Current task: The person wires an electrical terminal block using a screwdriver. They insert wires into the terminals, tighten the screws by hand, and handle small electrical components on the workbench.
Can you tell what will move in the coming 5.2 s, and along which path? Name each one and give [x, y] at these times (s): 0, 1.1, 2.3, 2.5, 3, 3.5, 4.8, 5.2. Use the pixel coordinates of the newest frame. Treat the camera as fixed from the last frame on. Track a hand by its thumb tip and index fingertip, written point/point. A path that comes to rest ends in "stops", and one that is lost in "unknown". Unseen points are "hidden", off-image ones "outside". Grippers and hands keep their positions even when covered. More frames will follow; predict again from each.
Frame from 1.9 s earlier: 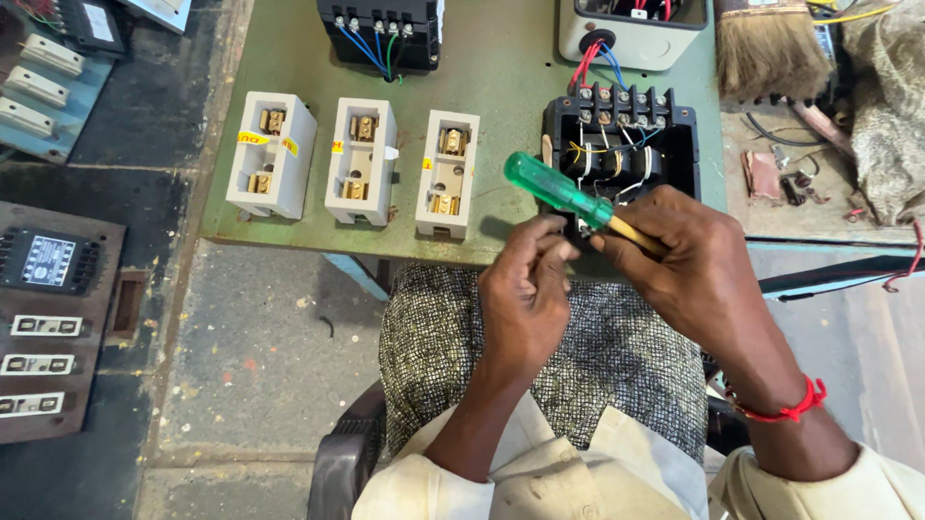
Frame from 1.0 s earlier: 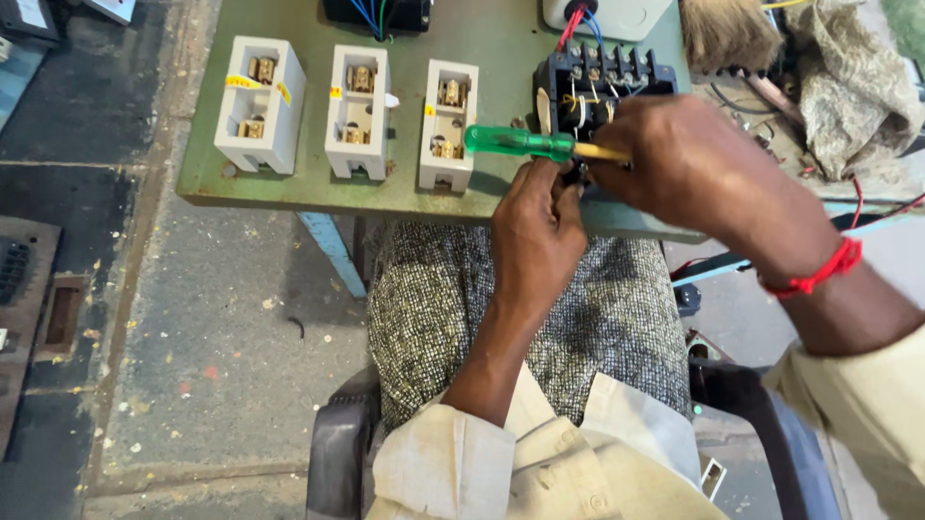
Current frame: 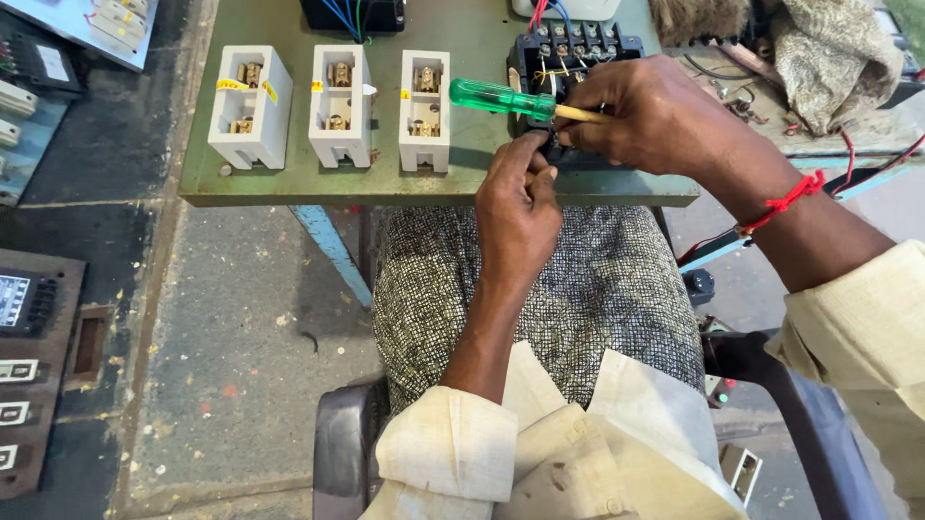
green-handled screwdriver: [551, 108] [547, 110] [549, 117] [549, 117] [550, 118] [548, 118] [585, 62] outside
left hand: [546, 174]/[543, 132] [541, 173]/[542, 130] [549, 175]/[546, 133] [549, 177]/[545, 135] [550, 175]/[544, 134] [552, 175]/[544, 132] [555, 152]/[543, 135] [557, 152]/[545, 127]
right hand: [572, 139]/[571, 119] [562, 141]/[568, 130] [571, 140]/[573, 123] [570, 145]/[577, 121] [567, 145]/[571, 122] [566, 142]/[570, 122] [598, 94]/[597, 103] outside/[661, 8]

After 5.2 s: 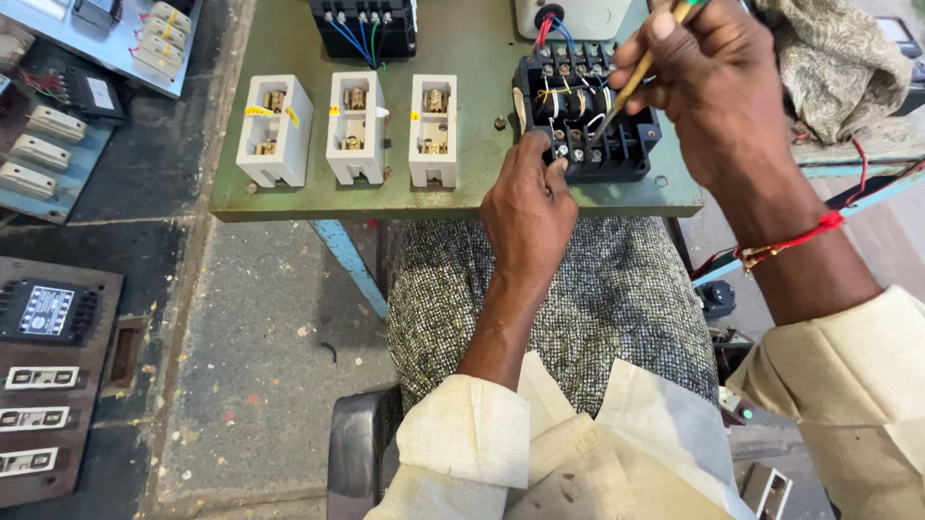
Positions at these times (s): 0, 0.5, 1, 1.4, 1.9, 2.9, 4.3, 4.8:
green-handled screwdriver: [679, 14] [672, 18] [656, 24] [652, 32] [647, 22] [640, 25] [612, 37] [614, 45]
left hand: [559, 163]/[547, 140] [563, 169]/[566, 140] [564, 167]/[565, 141] [563, 166]/[562, 137] [563, 165]/[566, 137] [561, 164]/[562, 137] [597, 118]/[598, 94] [585, 120]/[591, 111]
right hand: [662, 16]/[649, 28] [648, 31]/[634, 42] [623, 68]/[614, 63] [604, 78]/[619, 54] [597, 90]/[598, 72] [597, 89]/[594, 54] [583, 78]/[611, 71] [589, 93]/[587, 79]

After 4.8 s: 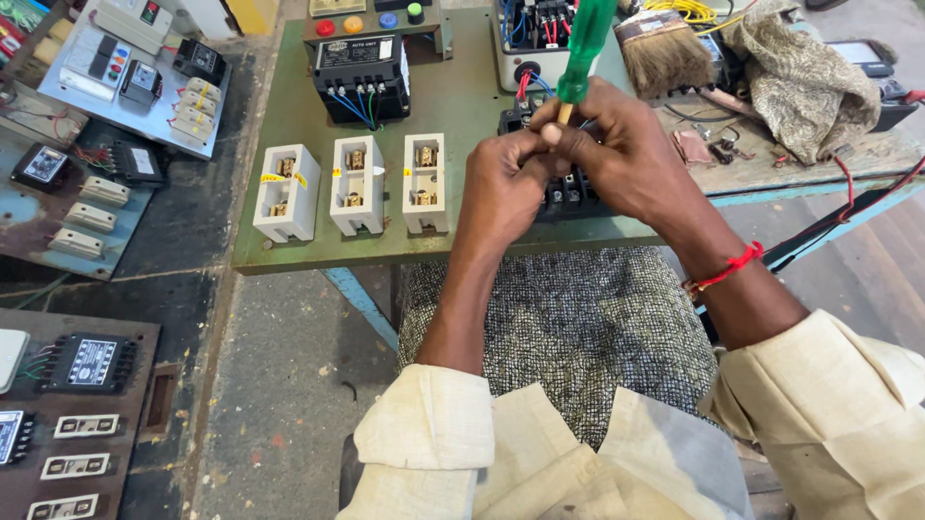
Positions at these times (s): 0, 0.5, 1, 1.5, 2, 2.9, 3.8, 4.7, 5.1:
green-handled screwdriver: [569, 98] [573, 94] [580, 93] [564, 104] [581, 113] [562, 127] [573, 115] stops
left hand: [557, 160]/[563, 152] [567, 160]/[565, 140] [562, 161]/[569, 147] [545, 157]/[566, 132] [563, 177]/[567, 170] [567, 158]/[575, 147] [564, 169]/[566, 176] [565, 165]/[569, 170] [566, 166]/[572, 165]
right hand: [552, 140]/[550, 127] [552, 124]/[583, 124] [560, 127]/[557, 118] [542, 136]/[565, 126] outside/[608, 83] outside/[583, 27] outside/[588, 44] outside/[582, 38] [561, 5]/[590, 45]

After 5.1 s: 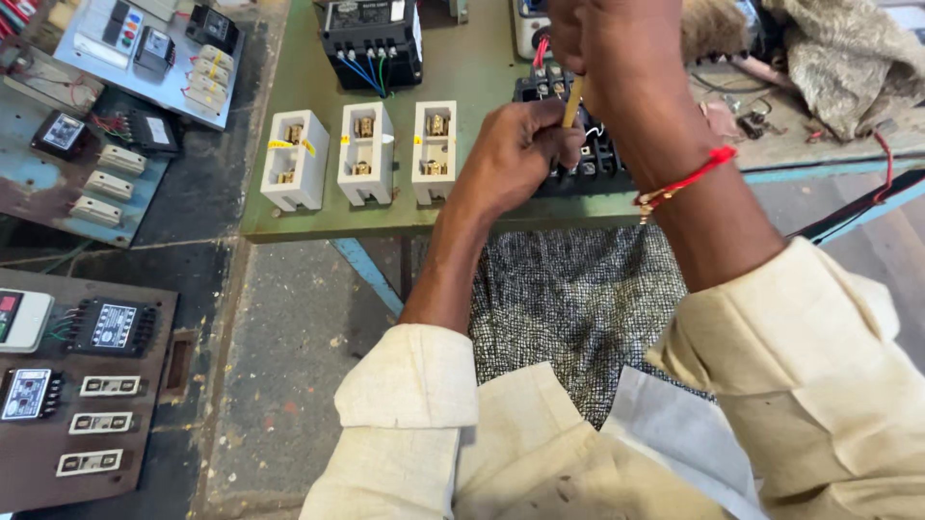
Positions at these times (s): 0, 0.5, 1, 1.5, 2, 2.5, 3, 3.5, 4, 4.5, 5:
green-handled screwdriver: [580, 79] [667, 98] [642, 102] [665, 170] [664, 186] [654, 186] [660, 185] [666, 187] stops
left hand: [572, 132]/[579, 132] [489, 148]/[498, 125] [491, 142]/[503, 132] [602, 174]/[607, 170] [593, 186]/[605, 190] [585, 182]/[597, 186] [592, 177]/[603, 182] [602, 178]/[606, 176] [602, 167]/[606, 160] [604, 162]/[607, 155] [598, 175]/[607, 180]
right hand: outside/[599, 1] outside/[617, 31] [597, 106]/[602, 105] [613, 182]/[600, 157] [612, 191]/[607, 169] [606, 188]/[601, 164] [611, 184]/[602, 172] [619, 185]/[606, 187] [618, 187]/[608, 199] [622, 185]/[606, 190] [618, 190]/[616, 171]

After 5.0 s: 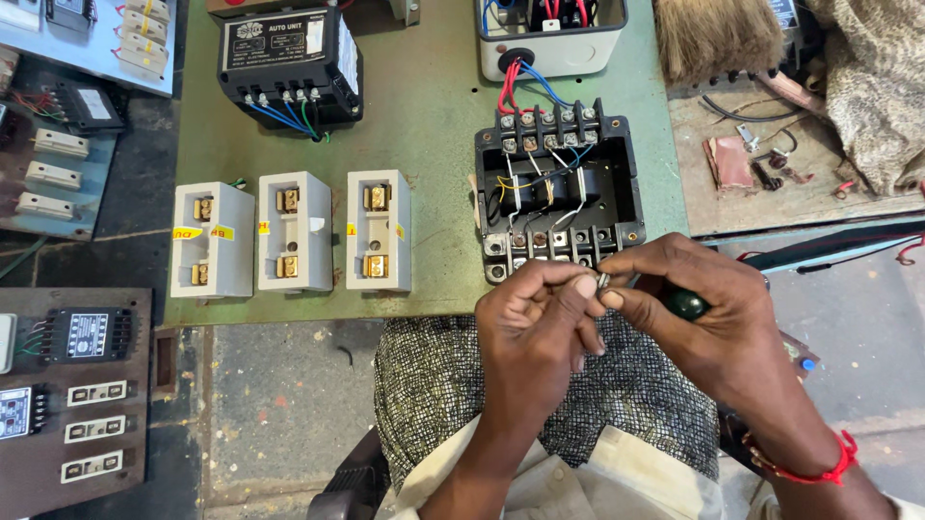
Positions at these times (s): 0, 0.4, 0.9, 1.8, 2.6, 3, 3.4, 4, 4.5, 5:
green-handled screwdriver: [685, 303] [684, 304] [637, 242] [760, 202] [744, 191] [765, 214] [752, 195] stops
small terminal screw with washer: [603, 282] [602, 274] [562, 220] hidden hidden hidden hidden hidden hidden hidden
left hand: [585, 281]/[597, 285] [586, 285]/[597, 283] [540, 219]/[551, 210] [541, 225]/[561, 221] [543, 224]/[561, 223] [548, 222]/[563, 219] stops
right hand: [613, 299]/[612, 266] [612, 288]/[611, 258] [586, 239]/[581, 216] [577, 240]/[561, 219] [594, 235]/[571, 219] [577, 235]/[563, 216] [583, 237]/[572, 222] [578, 235]/[567, 220] [572, 232]/[565, 212] [575, 237]/[561, 213]

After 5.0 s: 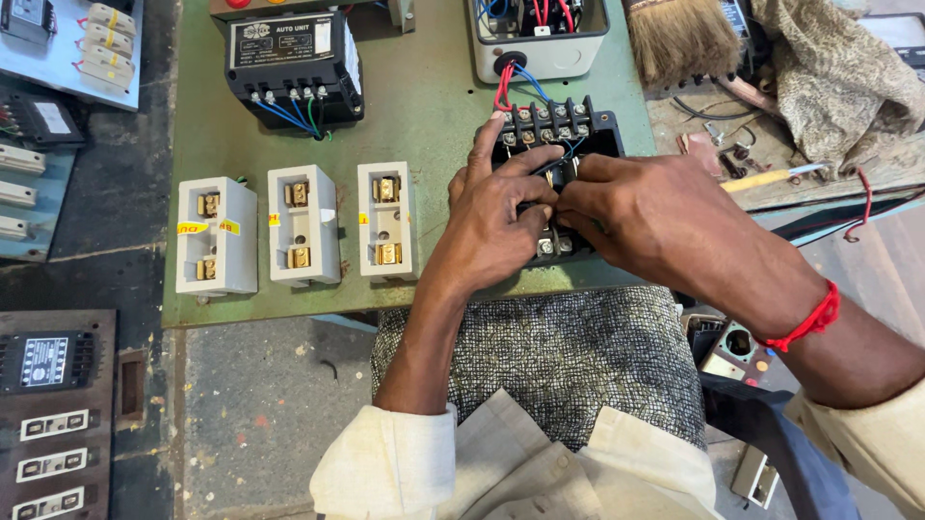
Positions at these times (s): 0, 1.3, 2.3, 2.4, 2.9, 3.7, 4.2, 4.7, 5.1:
green-handled screwdriver: [730, 186] [731, 186] [733, 190] [731, 191] [779, 126] [688, 124] [686, 131] [671, 131] [661, 138]
left hand: [541, 218]/[556, 211] [534, 224]/[558, 211] [536, 224]/[559, 209] [536, 222]/[559, 212] [540, 228]/[558, 217] [556, 254]/[556, 221] stops
right hand: [574, 228]/[560, 207] [573, 226]/[568, 204] [578, 231]/[564, 205] [576, 232]/[559, 206] outside/[820, 60] outside outside/[761, 34] outside/[739, 39] [770, 1]/[727, 67]

